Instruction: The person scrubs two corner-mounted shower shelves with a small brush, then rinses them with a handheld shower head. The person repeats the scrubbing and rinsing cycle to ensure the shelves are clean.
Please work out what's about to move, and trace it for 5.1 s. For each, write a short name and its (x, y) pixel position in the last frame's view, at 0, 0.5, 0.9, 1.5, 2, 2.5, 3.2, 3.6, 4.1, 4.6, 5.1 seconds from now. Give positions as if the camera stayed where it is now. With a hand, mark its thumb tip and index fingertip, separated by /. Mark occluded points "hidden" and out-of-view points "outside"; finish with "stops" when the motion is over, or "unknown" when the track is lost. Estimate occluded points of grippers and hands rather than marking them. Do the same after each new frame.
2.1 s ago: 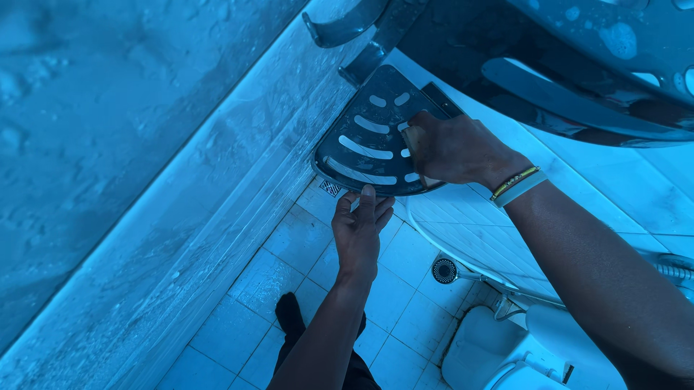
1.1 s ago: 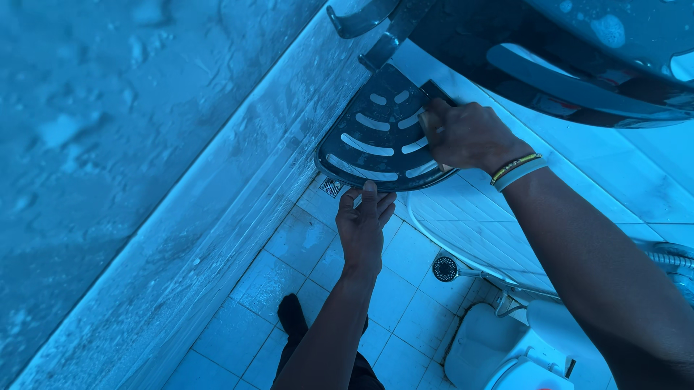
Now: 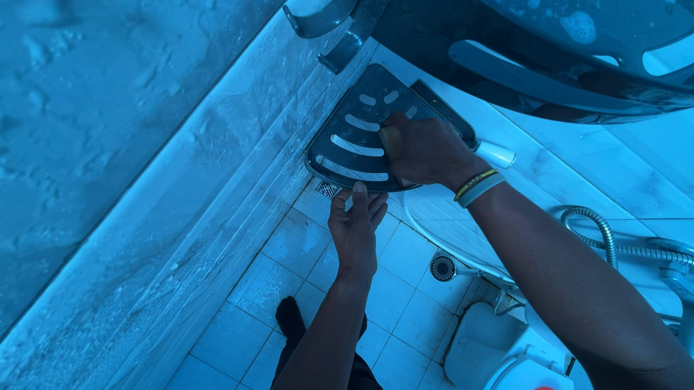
small tan scrubbing brush: (388, 142) (422, 120) (420, 114) (418, 114) (374, 121) (371, 166) (402, 124) (390, 104) (387, 118) (355, 145) (397, 169)
left hand: (360, 188)/(365, 188) (361, 187)/(365, 187) (361, 188)/(366, 188) (358, 189)/(367, 190) (356, 187)/(369, 191) (338, 186)/(361, 187) stops
right hand: (393, 162)/(388, 111) (432, 152)/(415, 105) (417, 154)/(415, 106) (419, 136)/(418, 103) (376, 151)/(366, 125) (390, 181)/(374, 163) (409, 154)/(402, 126) (394, 129)/(398, 100) (382, 150)/(372, 126) (364, 172)/(347, 152) (408, 185)/(391, 167)

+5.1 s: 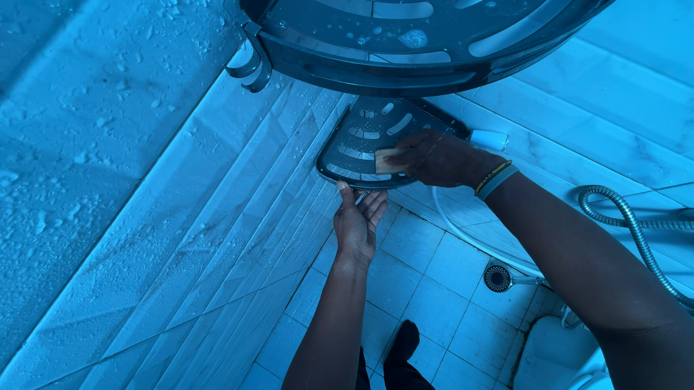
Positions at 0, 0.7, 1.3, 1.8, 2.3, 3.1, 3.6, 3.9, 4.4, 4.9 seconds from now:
small tan scrubbing brush: (390, 161) (372, 148) (379, 144) (397, 138) (408, 164) (401, 149) (413, 135) (393, 146) (410, 125) (375, 143)
right hand: (403, 175)/(385, 161) (378, 169)/(377, 130) (375, 166)/(381, 129) (402, 157)/(395, 117) (427, 164)/(391, 149) (397, 156)/(400, 122) (402, 149)/(408, 111) (385, 163)/(387, 121) (410, 149)/(400, 108) (383, 157)/(377, 113)

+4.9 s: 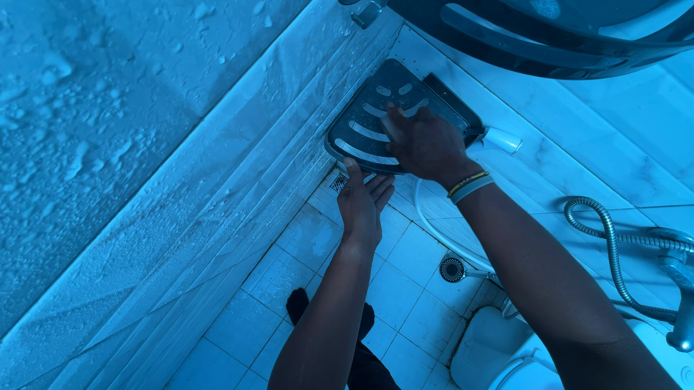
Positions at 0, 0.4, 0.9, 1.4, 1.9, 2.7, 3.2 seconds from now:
small tan scrubbing brush: (394, 127) (394, 98) (383, 120) (493, 149) outside (497, 18) (467, 61)
left hand: (350, 164)/(375, 170) (352, 163)/(375, 171) (351, 164)/(374, 171) (376, 148)/(356, 141) (438, 87)/(432, 73) (427, 94)/(434, 87) (429, 100)/(435, 93)
right hand: (400, 143)/(402, 96) (387, 120)/(388, 88) (387, 138)/(385, 109) (478, 181)/(503, 140) outside (486, 61)/(482, 1) (471, 90)/(463, 44)

